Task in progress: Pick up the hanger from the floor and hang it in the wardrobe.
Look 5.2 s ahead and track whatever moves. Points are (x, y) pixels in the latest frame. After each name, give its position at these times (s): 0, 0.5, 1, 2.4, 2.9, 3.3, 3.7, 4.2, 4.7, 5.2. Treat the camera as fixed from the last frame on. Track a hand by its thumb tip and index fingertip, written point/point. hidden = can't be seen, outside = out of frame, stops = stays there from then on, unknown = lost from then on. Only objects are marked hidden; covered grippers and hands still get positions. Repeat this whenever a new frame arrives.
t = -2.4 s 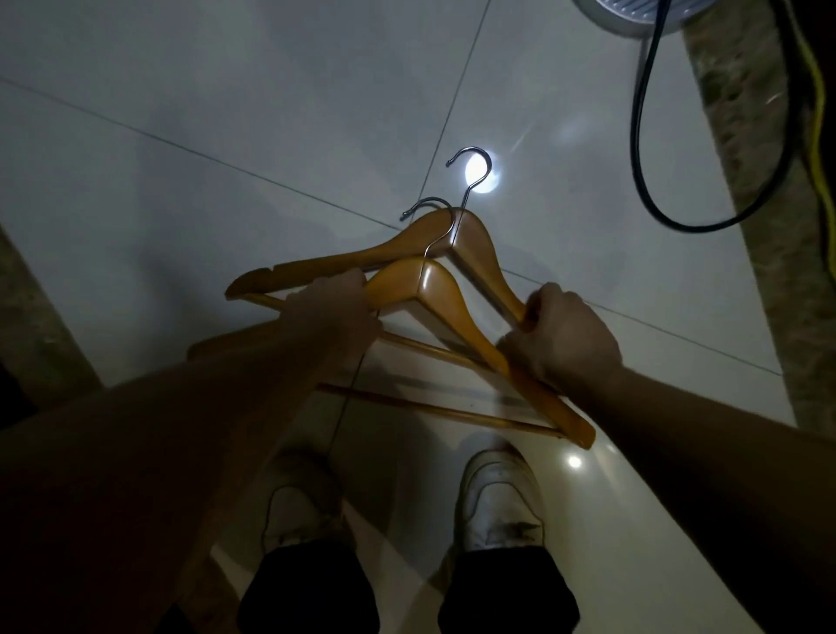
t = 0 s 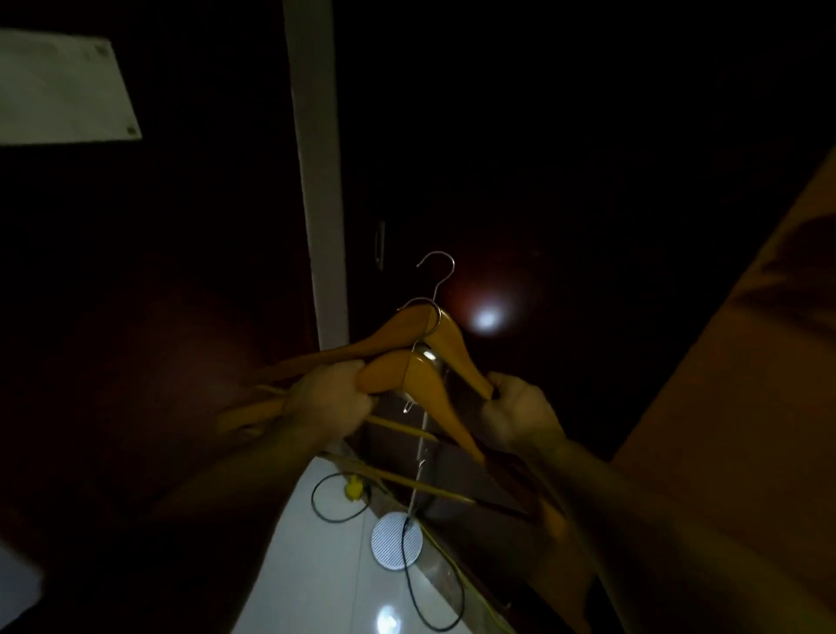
wooden hanger with metal hook: (428, 323) (750, 278) outside outside outside outside outside hidden hidden hidden
pair of wooden hangers: (408, 371) (677, 338) outside outside outside outside outside outside outside outside
left hand: (369, 396)/(369, 396) (616, 365)/(609, 346) outside outside outside outside outside outside outside outside
right hand: (465, 388)/(473, 400) (826, 423)/(800, 419) outside outside outside outside outside outside outside outside

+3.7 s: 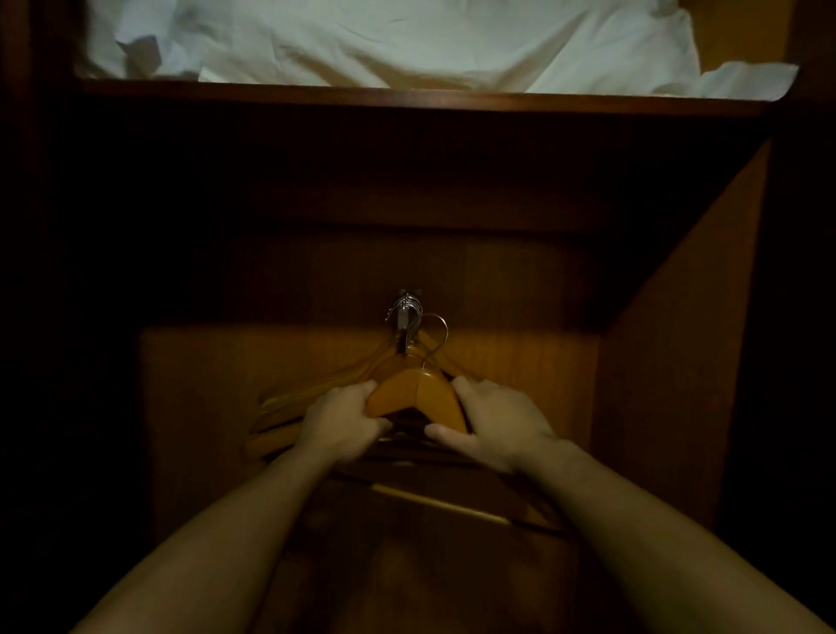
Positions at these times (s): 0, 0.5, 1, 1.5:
pair of wooden hangers: (418, 390) (403, 359) (402, 376) (398, 375)
left hand: (392, 419)/(387, 407) (385, 382)/(371, 379) (379, 402)/(361, 397) (330, 426)/(308, 404)
right hand: (426, 426)/(449, 393) (413, 385)/(442, 373) (414, 401)/(442, 387) (445, 442)/(467, 416)

